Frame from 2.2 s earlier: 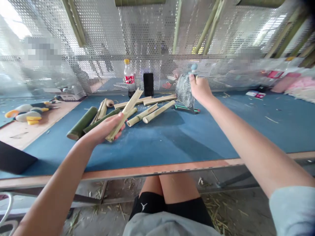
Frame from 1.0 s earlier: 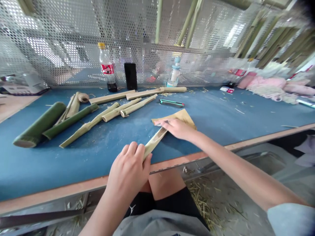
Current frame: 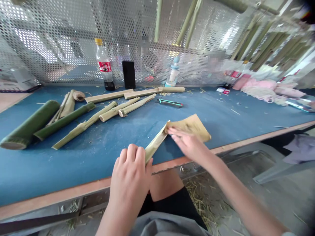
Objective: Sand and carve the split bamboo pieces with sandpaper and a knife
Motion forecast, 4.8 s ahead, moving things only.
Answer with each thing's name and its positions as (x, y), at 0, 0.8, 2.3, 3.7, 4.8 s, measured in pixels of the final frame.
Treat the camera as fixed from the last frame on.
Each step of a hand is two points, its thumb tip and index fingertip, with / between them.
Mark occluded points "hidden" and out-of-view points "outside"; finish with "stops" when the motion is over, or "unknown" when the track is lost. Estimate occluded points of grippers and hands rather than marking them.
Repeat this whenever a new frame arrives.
sandpaper sheet, tan back and grey grit: (190, 128) (190, 145) (182, 120) (182, 138) (184, 152)
left hand: (147, 158)/(145, 160) (147, 159)/(144, 158) (148, 159)/(142, 162) (149, 159)/(144, 165) (142, 167)/(146, 166)
right hand: (168, 142)/(160, 135) (170, 146)/(162, 137) (165, 136)/(158, 135) (174, 152)/(164, 148) (163, 162)/(152, 152)

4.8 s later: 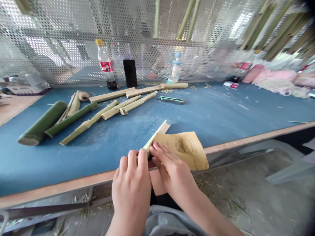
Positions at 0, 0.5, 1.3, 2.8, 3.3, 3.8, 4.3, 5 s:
sandpaper sheet, tan back and grey grit: (181, 149) (184, 134) (182, 136) (178, 143) (174, 122) (170, 117) (159, 126) (165, 120)
short pale split bamboo piece: (152, 142) (150, 143) (151, 144) (149, 142) (148, 145) (147, 144) (146, 148) (148, 146)
right hand: (160, 158)/(150, 148) (161, 141)/(157, 131) (167, 143)/(157, 138) (168, 158)/(150, 149) (155, 132)/(149, 124) (153, 131)/(146, 130) (146, 136)/(139, 135) (151, 132)/(147, 126)

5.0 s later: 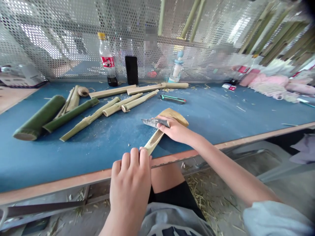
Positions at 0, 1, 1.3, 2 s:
sandpaper sheet, tan back and grey grit: (168, 118) (157, 129) (171, 117) (176, 116)
short pale split bamboo piece: (152, 144) (148, 152) (153, 145) (155, 142)
right hand: (154, 130)/(150, 124) (145, 140)/(138, 136) (154, 123)/(149, 122) (165, 125)/(161, 121)

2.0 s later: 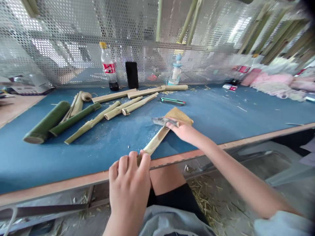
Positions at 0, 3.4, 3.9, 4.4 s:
short pale split bamboo piece: (154, 144) (100, 129) (100, 129) (109, 117)
left hand: (143, 162)/(144, 157) (184, 121)/(180, 113) (225, 175)/(220, 166) (102, 129)/(92, 128)

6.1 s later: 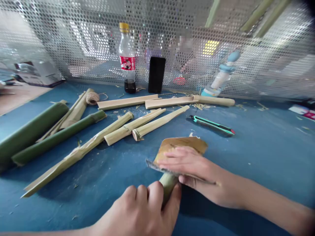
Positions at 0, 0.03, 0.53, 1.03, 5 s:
sandpaper sheet, tan back and grey grit: (178, 152) (178, 150) (214, 116) (217, 117) (286, 123)
short pale split bamboo piece: (168, 183) (167, 181) (157, 133) (156, 139) (156, 139)
long pale split bamboo piece with a node: (80, 153) (80, 153) (80, 153) (59, 137) hidden
left hand: (160, 204)/(175, 180) (161, 203)/(175, 178) (141, 157)/(155, 139) (40, 158)/(42, 141) unknown
right hand: (180, 160)/(166, 148) (180, 165)/(164, 153) (209, 124)/(202, 120) (210, 123)/(199, 120) (230, 122)/(223, 113)

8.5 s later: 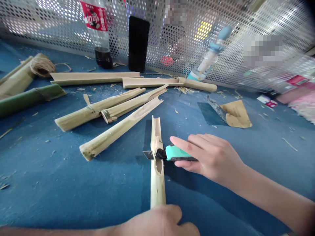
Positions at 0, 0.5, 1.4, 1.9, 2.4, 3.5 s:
long pale split bamboo piece with a node: hidden hidden (154, 163) (155, 165) (158, 164) (163, 176)
teal and black utility knife: (178, 154) (180, 163) (169, 155) (177, 154) (174, 157) (180, 164)
right hand: (177, 162)/(173, 140) (178, 174)/(181, 157) (163, 166)/(172, 150) (177, 162)/(174, 149) (174, 163)/(169, 145) (179, 176)/(174, 156)

